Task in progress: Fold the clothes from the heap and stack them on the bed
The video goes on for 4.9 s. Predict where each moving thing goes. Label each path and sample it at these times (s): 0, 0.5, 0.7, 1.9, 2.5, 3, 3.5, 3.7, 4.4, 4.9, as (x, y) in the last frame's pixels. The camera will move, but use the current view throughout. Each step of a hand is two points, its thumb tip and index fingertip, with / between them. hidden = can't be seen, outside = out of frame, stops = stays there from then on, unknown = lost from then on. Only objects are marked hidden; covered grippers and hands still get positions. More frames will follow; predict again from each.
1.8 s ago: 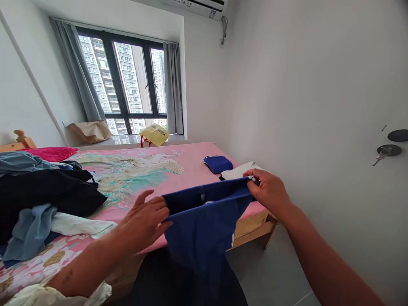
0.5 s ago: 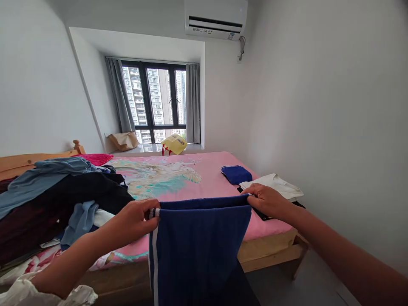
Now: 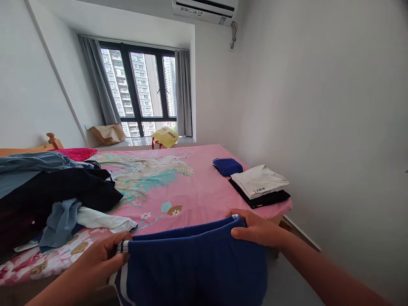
blue shorts with white stripes: (194, 265) (193, 227) (190, 209) outside outside outside outside outside (177, 278) (185, 270)
left hand: (136, 249)/(129, 256) (142, 199)/(144, 197) (141, 178)/(141, 177) outside/(78, 305) (126, 271)/outside unknown
right hand: (232, 225)/(230, 226) (229, 188)/(230, 189) (229, 170)/(231, 172) unknown

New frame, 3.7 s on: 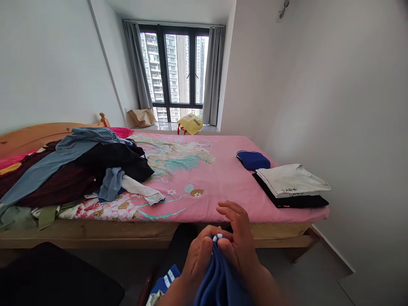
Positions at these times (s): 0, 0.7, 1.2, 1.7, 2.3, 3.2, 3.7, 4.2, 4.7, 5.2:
blue shorts with white stripes: (215, 279) (211, 246) (218, 243) (212, 218) (220, 227) (264, 217) (244, 213) (201, 160) (206, 196) (207, 197)
left hand: (207, 232)/(222, 245) (199, 203)/(192, 199) (215, 199)/(209, 193) (230, 166)/(219, 166) (200, 223)/(199, 200) (200, 241)/(195, 246) (190, 233)/(192, 228) (167, 174)/(171, 172) (168, 213)/(174, 208) (173, 205)/(168, 208)
right hand: (222, 243)/(219, 211) (228, 254)/(235, 246) (243, 224)/(233, 197) (220, 180)/(228, 182) (227, 175)/(243, 173) unknown

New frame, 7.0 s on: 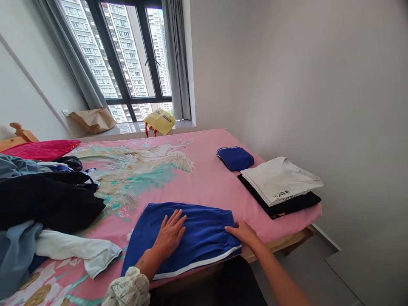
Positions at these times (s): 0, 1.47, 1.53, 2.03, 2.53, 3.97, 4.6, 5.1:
blue shorts with white stripes: (188, 238) (150, 248) (150, 248) (163, 245) (167, 240) (178, 235) (178, 240) (176, 245)
left hand: (181, 226)/(184, 216) (140, 285)/(149, 279) (148, 256)/(158, 250) (170, 230)/(171, 219) (194, 211)/(190, 208) (149, 244)/(163, 235) (150, 240)/(152, 244) unknown
right hand: (226, 227)/(232, 229) (184, 233)/(189, 226) (185, 240)/(190, 236) (172, 271)/(176, 261) (173, 271)/(176, 256) (168, 250)/(169, 235) (200, 238)/(206, 230) (174, 273)/(159, 274)

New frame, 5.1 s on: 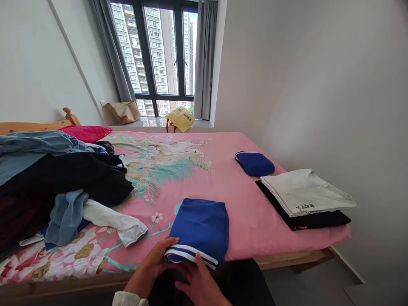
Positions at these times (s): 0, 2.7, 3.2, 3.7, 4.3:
blue shorts with white stripes: (200, 231) (259, 161) (247, 209) stops
right hand: (202, 253)/(185, 253) (265, 147)/(265, 147) (233, 168)/(229, 166) (279, 221)/(276, 222) (259, 209)/(255, 208)

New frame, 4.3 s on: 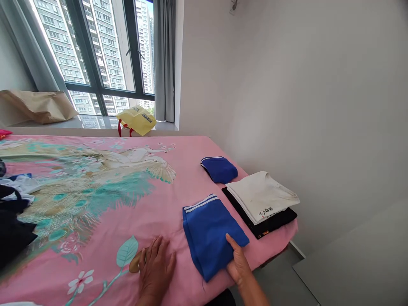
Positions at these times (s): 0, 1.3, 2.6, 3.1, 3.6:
blue shorts with white stripes: (213, 235) (173, 280) (171, 273) (168, 305) (205, 278)
right hand: (227, 234)/(223, 230) outside/(185, 282) (196, 283)/(191, 267) (225, 262)/(219, 251) (243, 280)/(218, 280)

